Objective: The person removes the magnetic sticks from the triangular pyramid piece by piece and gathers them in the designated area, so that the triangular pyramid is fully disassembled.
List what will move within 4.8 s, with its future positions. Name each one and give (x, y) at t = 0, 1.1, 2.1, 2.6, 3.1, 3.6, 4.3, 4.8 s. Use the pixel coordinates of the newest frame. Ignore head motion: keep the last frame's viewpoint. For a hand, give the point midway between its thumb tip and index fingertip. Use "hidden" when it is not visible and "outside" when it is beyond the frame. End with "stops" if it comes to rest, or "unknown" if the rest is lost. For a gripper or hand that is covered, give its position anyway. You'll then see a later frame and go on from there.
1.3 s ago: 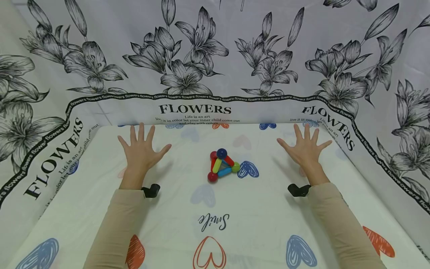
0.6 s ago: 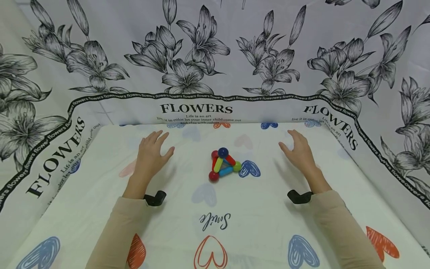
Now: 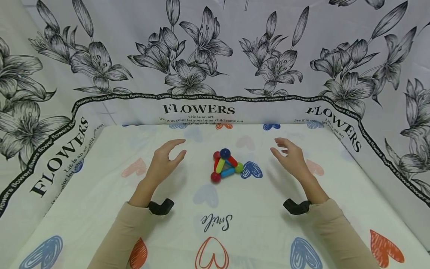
dark blue magnetic ball: (225, 154) (225, 154) (225, 153) (226, 158) (225, 161) (226, 162) (220, 161) (215, 161)
yellow-green magnetic stick: (220, 166) (220, 166) (219, 168) (220, 172) (220, 175) (220, 176) (217, 176) (215, 176)
left hand: (180, 147) (214, 152) (223, 154) (224, 158) (224, 162) (224, 163) (218, 162) (212, 162)
right hand: (270, 144) (237, 157) (224, 158) (224, 162) (224, 165) (224, 166) (227, 166) (230, 164)

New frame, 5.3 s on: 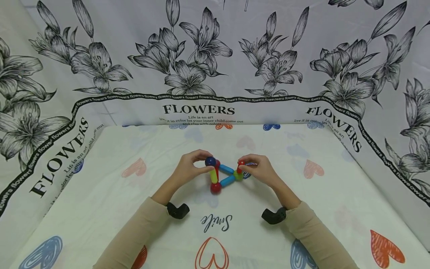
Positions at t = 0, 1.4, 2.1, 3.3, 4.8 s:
dark blue magnetic ball: (210, 161) (200, 164) (194, 168) (191, 174) (191, 175)
red magnetic stick: (241, 166) (247, 170) (248, 171) (249, 177) (251, 179)
yellow-green magnetic stick: (214, 176) (208, 177) (205, 179) (202, 182) (202, 182)
left hand: (208, 163) (197, 166) (192, 169) (189, 176) (188, 176)
right hand: (235, 164) (244, 170) (246, 171) (248, 179) (223, 164)

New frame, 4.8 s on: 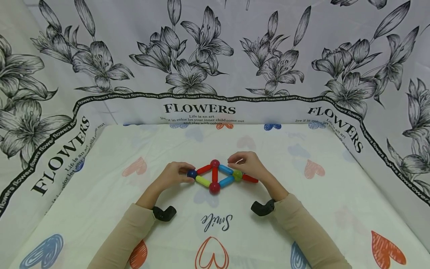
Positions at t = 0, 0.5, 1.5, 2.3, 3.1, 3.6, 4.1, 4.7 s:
right hand: (224, 164) (211, 162) (193, 170) (194, 172) (195, 168) (197, 165) (195, 171) (193, 178)

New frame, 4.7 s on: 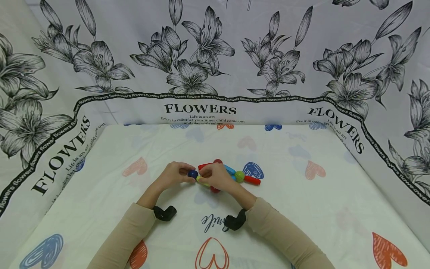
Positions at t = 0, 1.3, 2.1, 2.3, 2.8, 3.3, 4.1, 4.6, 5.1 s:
dark blue magnetic ball: (192, 174) (190, 173) (192, 161) (193, 158) (196, 152) (199, 147) (203, 147) stops
left hand: (190, 176) (187, 175) (189, 161) (190, 159) (193, 152) (196, 147) (200, 146) stops
right hand: (193, 178) (192, 183) (192, 183) (194, 182) (199, 180) (205, 174) (216, 159) (214, 160) (211, 163)

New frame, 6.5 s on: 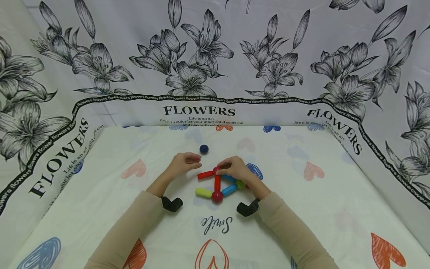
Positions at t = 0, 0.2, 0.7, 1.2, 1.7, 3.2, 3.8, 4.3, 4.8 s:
red magnetic stick: (206, 175) (206, 176) (206, 176) (206, 175) (205, 175) (188, 166) (179, 163) (173, 161) (169, 159)
left hand: (196, 162) (200, 166) (205, 174) (205, 176) (205, 176) (187, 168) (177, 164) (171, 162) (167, 161)

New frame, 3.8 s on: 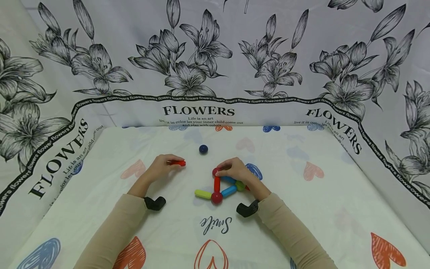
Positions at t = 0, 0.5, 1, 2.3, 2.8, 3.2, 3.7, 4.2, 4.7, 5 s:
red magnetic stick: (178, 163) (172, 161) (168, 160) stops
left hand: (176, 164) (170, 162) (166, 161) (170, 162) (182, 171) (189, 177) (197, 185) (202, 193) (203, 198) (203, 198)
right hand: (211, 172) (211, 172) (211, 172) (215, 171) (217, 173) (216, 179) (212, 194) (211, 199) stops

